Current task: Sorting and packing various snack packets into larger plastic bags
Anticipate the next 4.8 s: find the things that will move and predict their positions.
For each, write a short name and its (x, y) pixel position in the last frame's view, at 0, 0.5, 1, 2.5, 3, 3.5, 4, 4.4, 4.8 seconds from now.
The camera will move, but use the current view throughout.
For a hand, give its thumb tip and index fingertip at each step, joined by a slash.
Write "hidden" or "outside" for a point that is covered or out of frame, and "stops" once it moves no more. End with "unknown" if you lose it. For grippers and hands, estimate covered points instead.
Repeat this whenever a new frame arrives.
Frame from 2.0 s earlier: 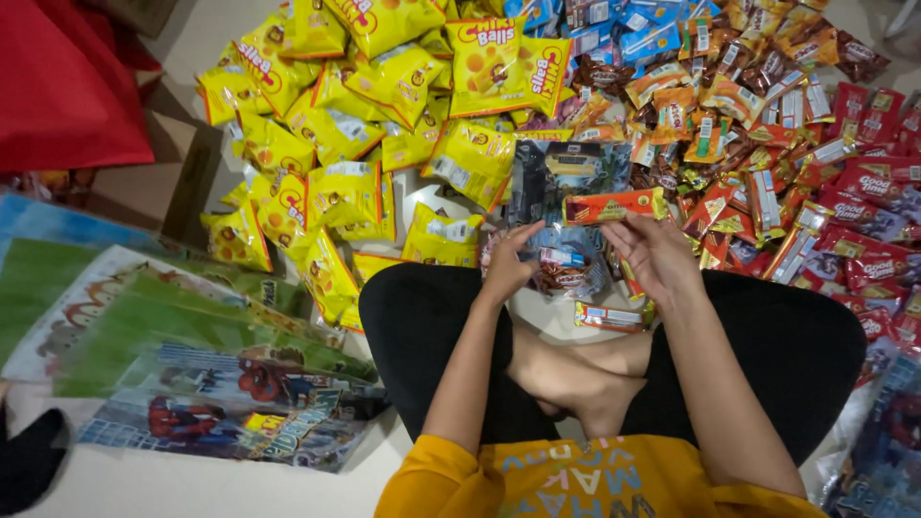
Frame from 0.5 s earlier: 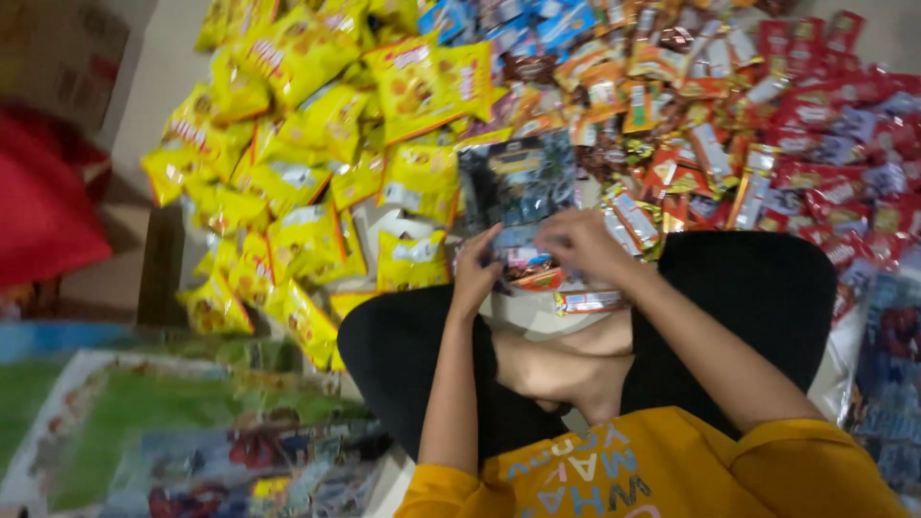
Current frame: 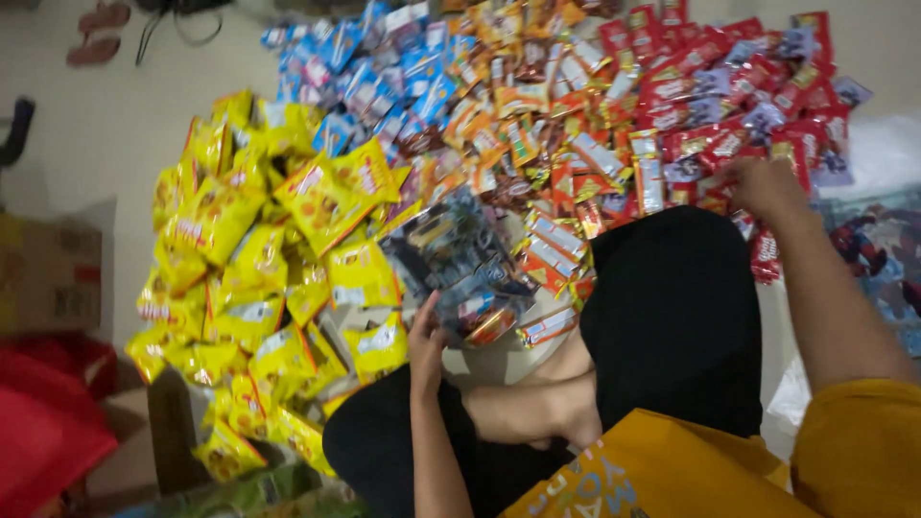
Spider-Man plastic bag: (458, 268) (459, 269) (456, 269) (436, 263) (433, 265) (427, 273) stops
red Good Time cookie packet: (719, 187) (743, 158) (500, 172) hidden hidden hidden hidden hidden hidden
small pink candy: hidden hidden hidden hidden hidden hidden hidden (511, 215) (493, 224)
right hand: (736, 209)/(714, 184) (738, 174)/(759, 166) (511, 186)/(512, 168) (469, 297)/(470, 302) (468, 308)/(463, 305) (453, 262)/(441, 252) (506, 229)/(481, 208) (507, 221)/(502, 213) (485, 214)/(473, 202)

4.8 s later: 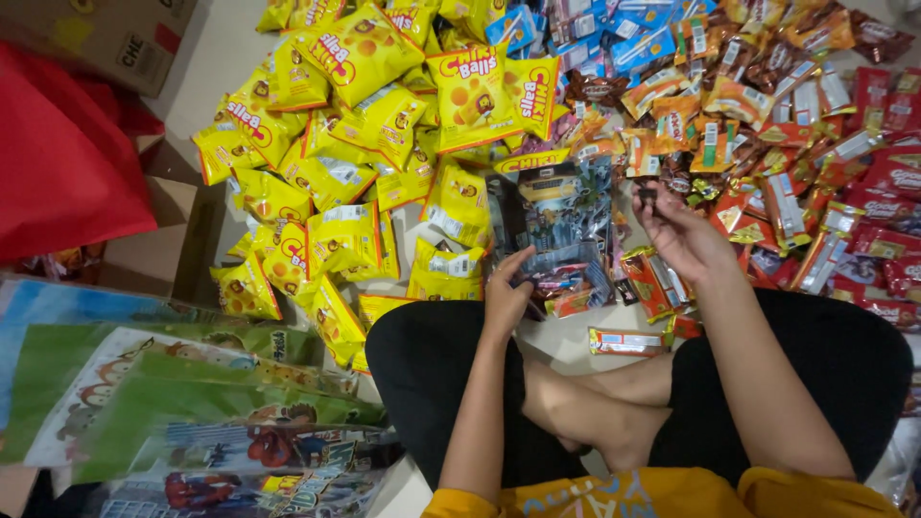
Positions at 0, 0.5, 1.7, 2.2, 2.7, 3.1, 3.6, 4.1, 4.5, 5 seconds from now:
small pink candy: (646, 218) (650, 227) (612, 251) (581, 289) (580, 255) (574, 245) (553, 264) hidden hidden hidden
small dark brown candy: (646, 194) (625, 214) (590, 237) hidden hidden hidden hidden hidden hidden hidden
left hand: (528, 286)/(534, 247) (528, 289)/(534, 248) (530, 289)/(535, 248) (531, 289)/(537, 250) (531, 293)/(538, 251) (531, 293)/(538, 252) (531, 296)/(537, 253) (534, 286)/(535, 251) (440, 268)/(441, 267) (468, 281)/(471, 244)
right hand: (661, 206)/(652, 186) (667, 210)/(637, 197) (626, 260)/(601, 209) (594, 291)/(567, 265) (597, 256)/(600, 238) (599, 247)/(600, 235) (567, 259)/(569, 244) (579, 267)/(587, 264) (587, 275)/(592, 276) (593, 272)/(596, 275)

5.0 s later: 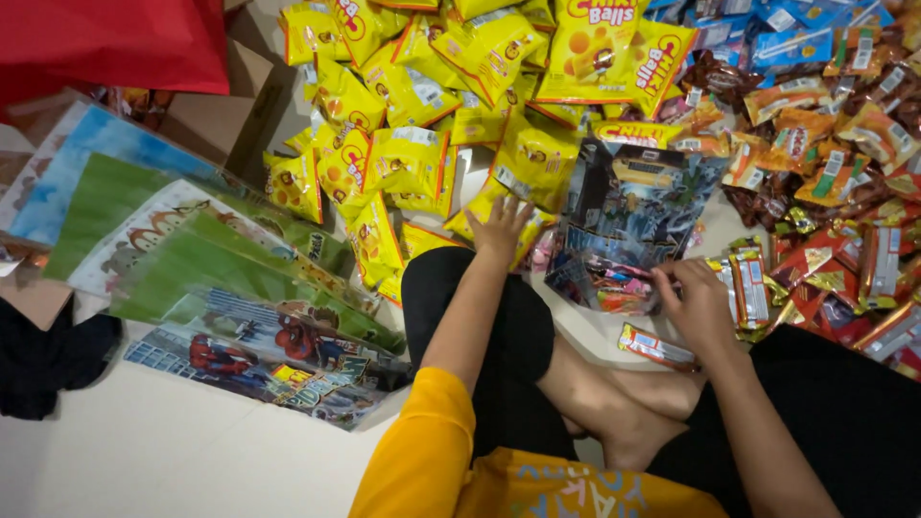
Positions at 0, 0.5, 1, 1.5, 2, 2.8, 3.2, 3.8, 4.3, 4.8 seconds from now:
Spider-Man plastic bag: (630, 220) (633, 219) (628, 217) (638, 222) (651, 235) (627, 206) (622, 209) (626, 209) (689, 207) (690, 272)
yellow Chiki Balls packet: (499, 220) (492, 159) (477, 192) (536, 209) (637, 219) (646, 276) (644, 287) (692, 282) (741, 364) hidden
left hand: (515, 243)/(530, 207) (482, 180)/(473, 171) (482, 192)/(465, 175) (514, 174)/(505, 155) (593, 204)/(570, 213) (617, 264)/(599, 240) (597, 299)/(582, 253) (566, 246)/(566, 247) (581, 182)/(585, 198) (702, 394)/(651, 292)
right hand: (655, 272)/(656, 276) (648, 272)/(651, 275) (644, 272)/(649, 275) (654, 283)/(650, 276) (653, 288)/(647, 273) (655, 295)/(660, 268) (658, 293)/(665, 271) (722, 271)/(732, 233) (905, 221)/(918, 143) (715, 201)/(766, 153)

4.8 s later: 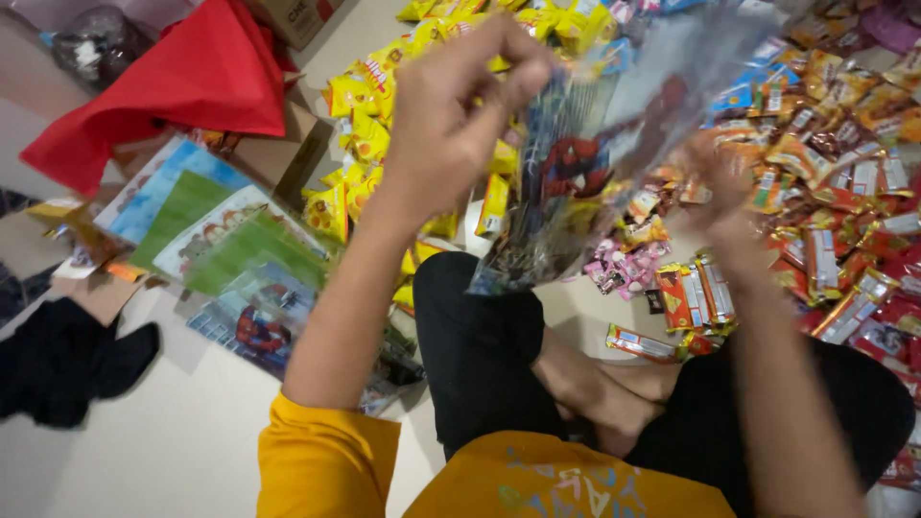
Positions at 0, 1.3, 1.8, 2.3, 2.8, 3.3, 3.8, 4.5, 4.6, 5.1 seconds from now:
Spider-Man plastic bag: (604, 151) (318, 345) (312, 338) stops
Spider-Man plastic bag: hidden hidden hidden hidden outside outside (708, 224) (653, 237) (651, 234) (648, 213)
left hand: (546, 68)/(547, 84) (209, 339)/(219, 342) (216, 373)/(194, 368) (621, 410)/(639, 400) (630, 408)/(647, 403) (628, 408)/(648, 406) (579, 292)/(549, 252) (587, 289)/(606, 278) (587, 272)/(597, 267) (591, 274)/(579, 259)
right hand: (673, 195)/(700, 149) (450, 399)/(440, 384) unknown

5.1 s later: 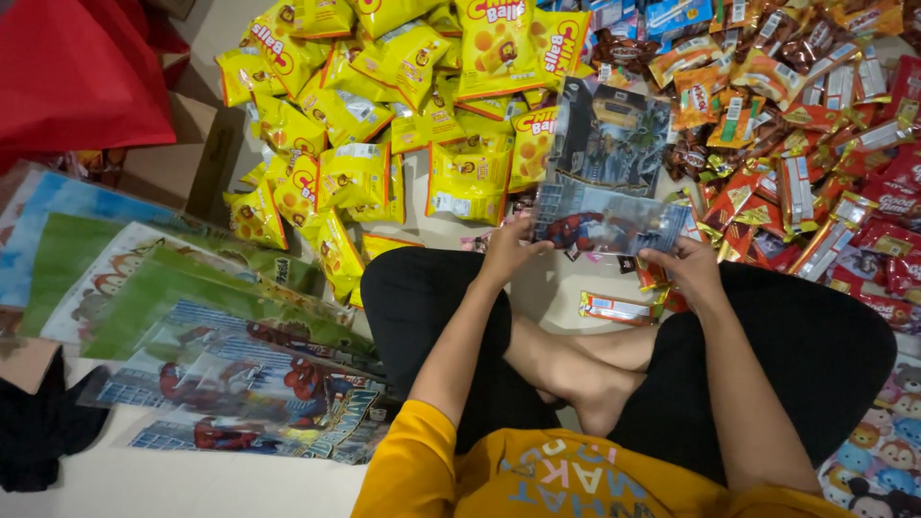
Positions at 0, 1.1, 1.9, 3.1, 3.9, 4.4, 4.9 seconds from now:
Spider-Man plastic bag: (607, 173) (603, 162) (606, 166) (608, 156) (595, 162) (593, 166) (584, 168)
blue snack packet: hidden hidden hidden (654, 25) (570, 232) (571, 241) (571, 241)
orange wafer bar: hidden hidden hidden hidden (727, 188) (727, 188) (694, 196)
left hand: (555, 248)/(540, 232) (548, 221)/(537, 228) (554, 227)/(559, 216) (555, 206)/(567, 199) (546, 240)/(559, 214) (550, 237)/(559, 207) (552, 242)/(564, 208)
right hand: (634, 253)/(654, 257) (629, 253)/(636, 244) (614, 222)/(611, 202) (680, 29)/(665, 28) (593, 250)/(579, 226) (681, 218)/(692, 211) (696, 202)/(704, 205)

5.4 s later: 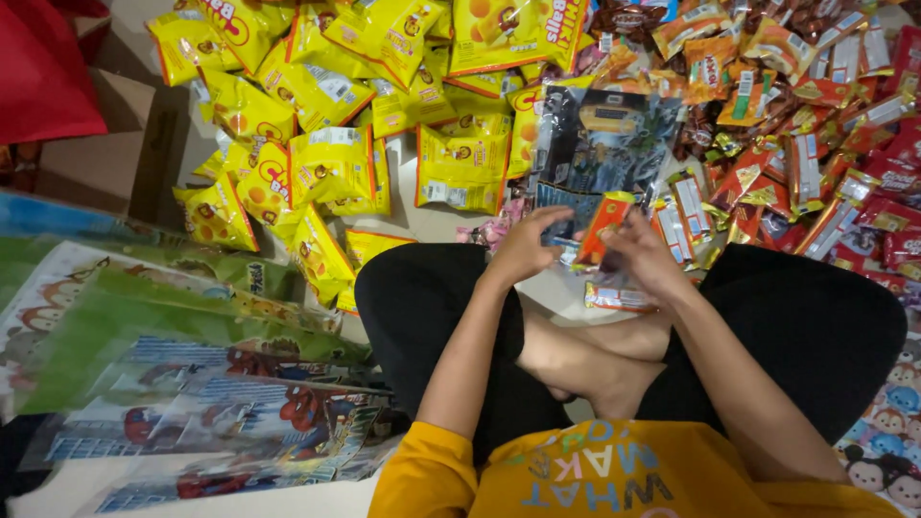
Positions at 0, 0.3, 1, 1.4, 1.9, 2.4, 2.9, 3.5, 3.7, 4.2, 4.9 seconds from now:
Spider-Man plastic bag: (604, 161) (602, 163) (578, 148) (574, 152) (584, 151) (587, 153) (590, 149) (587, 149) (589, 150) (586, 148) (593, 146)
orange wafer bar: (603, 230) (580, 244) (573, 217) (583, 220) (583, 220) (583, 220) hidden hidden hidden hidden hidden
red Good Time cookie packet: hidden hidden hidden hidden hidden outside (611, 178) (586, 219) (578, 224) (577, 221) (599, 210)
left hand: (561, 252)/(573, 214) (555, 257)/(575, 218) (557, 225)/(566, 190) (547, 221)/(559, 188) (550, 230)/(569, 192) (552, 235)/(573, 193) (558, 243)/(576, 196) (562, 242)/(578, 192) (561, 242)/(579, 192) (561, 238)/(579, 188) (561, 241)/(586, 192)
right hand: (594, 235)/(594, 211) (587, 251)/(578, 238) (591, 217)/(578, 207) (836, 170)/(810, 166) (879, 200)/(918, 177) outside (612, 193)/(628, 165) (613, 221)/(608, 214) (600, 225)/(594, 222) (592, 219)/(586, 214) (683, 151)/(703, 114)

